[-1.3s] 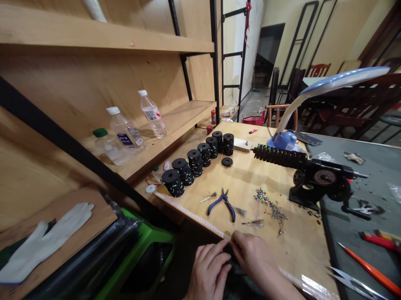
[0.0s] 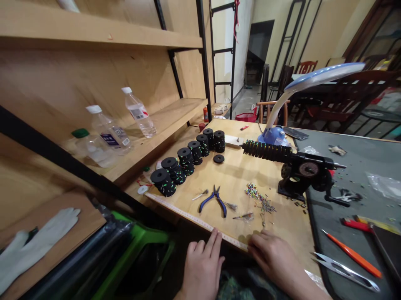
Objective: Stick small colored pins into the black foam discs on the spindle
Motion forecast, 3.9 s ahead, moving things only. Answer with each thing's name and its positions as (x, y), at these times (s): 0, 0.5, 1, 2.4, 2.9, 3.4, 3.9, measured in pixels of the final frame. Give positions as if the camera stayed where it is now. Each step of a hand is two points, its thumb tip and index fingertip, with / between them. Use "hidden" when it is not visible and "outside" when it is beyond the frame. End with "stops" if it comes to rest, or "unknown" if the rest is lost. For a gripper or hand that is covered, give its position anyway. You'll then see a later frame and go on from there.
thin fishing line with small fittings: hidden hidden hidden hidden (263, 229) (262, 229) (253, 246)
left hand: (219, 253)/(222, 233) (216, 254)/(220, 231) (217, 256)/(221, 231) (217, 255)/(220, 233) (216, 255)/(219, 234) (217, 253)/(221, 233) (252, 250)/(253, 261)
right hand: (251, 243)/(251, 252) (247, 243)/(248, 253) (249, 242)/(251, 252) (262, 248)/(264, 258) (258, 248)/(261, 258) (258, 247)/(260, 257) (260, 251)/(260, 261)

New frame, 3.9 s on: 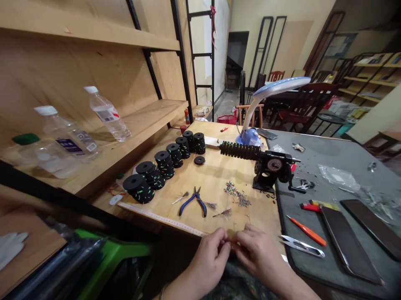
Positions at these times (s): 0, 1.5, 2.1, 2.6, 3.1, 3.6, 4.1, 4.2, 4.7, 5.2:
thin fishing line with small fittings: (231, 239) (223, 234) (224, 235) (223, 235) (224, 236) (223, 235) (222, 223) (223, 224) (240, 225) (240, 222)
left hand: (230, 243)/(230, 253) (219, 234)/(214, 243) (221, 237)/(217, 244) (221, 236)/(218, 244) (221, 235)/(216, 244) (221, 235)/(217, 243) (214, 227)/(211, 237) (214, 227)/(215, 235) (236, 225)/(243, 231) (238, 227)/(233, 228)
right hand: (236, 243)/(236, 252) (237, 228)/(234, 235) (232, 233)/(229, 240) (232, 235)/(227, 241) (236, 235)/(233, 240) (233, 234)/(228, 240) (248, 227)/(236, 222) (248, 226)/(235, 220) (245, 226)/(227, 205) (247, 211)/(248, 220)

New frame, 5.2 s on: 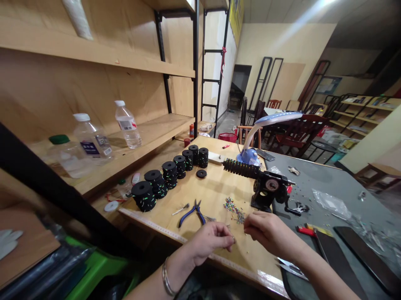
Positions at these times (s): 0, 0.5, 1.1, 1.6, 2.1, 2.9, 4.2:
thin fishing line with small fittings: (239, 237) (239, 235) (245, 230) (248, 234) (247, 235) (250, 231) (248, 230)
left hand: (237, 241)/(232, 242) (236, 250)/(232, 247) (247, 239)/(245, 238) (248, 231)/(243, 236) (245, 236)/(239, 242) (250, 231)/(248, 237) (247, 230)/(242, 238)
right hand: (246, 226)/(246, 235) (247, 224)/(243, 228) (245, 222)/(241, 225) (249, 227)/(251, 234) (252, 224)/(257, 232) (251, 226)/(258, 235) (253, 223)/(255, 231)

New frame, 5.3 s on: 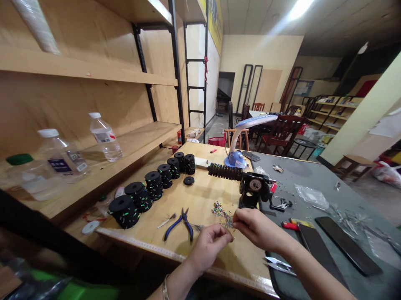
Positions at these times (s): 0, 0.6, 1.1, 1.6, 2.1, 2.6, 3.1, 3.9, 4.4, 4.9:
black winder crank handle: (276, 208) (276, 208) (276, 208) (276, 208) (276, 208) (277, 205) (278, 204) (276, 187) stops
thin fishing line with small fittings: (233, 232) (235, 233) (236, 243) (233, 245) (232, 229) hidden hidden (234, 179) stops
left hand: (230, 234)/(232, 240) (235, 232)/(239, 234) (243, 228)/(242, 233) (243, 229)/(240, 233) (238, 238)/(233, 242) unknown
right hand: (235, 223)/(238, 230) (238, 219)/(236, 225) (240, 219)/(238, 224) (240, 221)/(236, 226) (236, 222)/(230, 225) (285, 209)/(276, 199) (284, 209)/(276, 207) (280, 187)/(275, 183) (279, 185)/(273, 182) (276, 185)/(270, 183)

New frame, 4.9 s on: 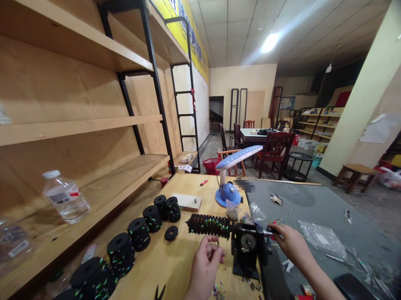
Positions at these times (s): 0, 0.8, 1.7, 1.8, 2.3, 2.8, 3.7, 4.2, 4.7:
black winder crank handle: (271, 233) (270, 235) (271, 240) (270, 240) (269, 239) (271, 243) stops
small colored pin: hidden hidden hidden hidden hidden hidden outside (231, 275) (220, 235)
left hand: (224, 247)/(220, 242) (222, 255)/(219, 262) (221, 238)/(221, 245) (221, 238)/(221, 245) (219, 239)/(220, 244) (219, 237)/(220, 241) (218, 237)/(219, 241) (217, 237)/(218, 243) (215, 238)/(219, 245)
right hand: (274, 231)/(267, 227) (273, 232)/(266, 229) (273, 241)/(266, 242) (273, 241)/(266, 242) (273, 243)/(265, 240) (263, 284)/(259, 278) outside (232, 277)/(232, 282) (223, 234)/(223, 238)

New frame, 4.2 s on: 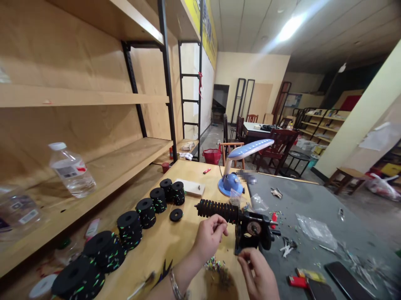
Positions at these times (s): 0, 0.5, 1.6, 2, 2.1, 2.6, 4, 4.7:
small colored pin: (238, 257) (230, 222) (227, 219) (226, 218) (226, 218) (231, 216) hidden hidden
left hand: (227, 223)/(228, 228) (225, 224)/(229, 230) (224, 223)/(228, 231) (224, 222)/(227, 230) (225, 222)/(227, 229) (226, 225)/(231, 231) (225, 242)/(227, 249) (218, 234)/(215, 227)
right hand: (240, 258)/(238, 262) (233, 221)/(232, 224) (228, 218)/(228, 219) (229, 216)/(228, 218) (229, 216)/(229, 218) (234, 217)/(232, 216) (233, 214)/(231, 207) (233, 206)/(229, 204)

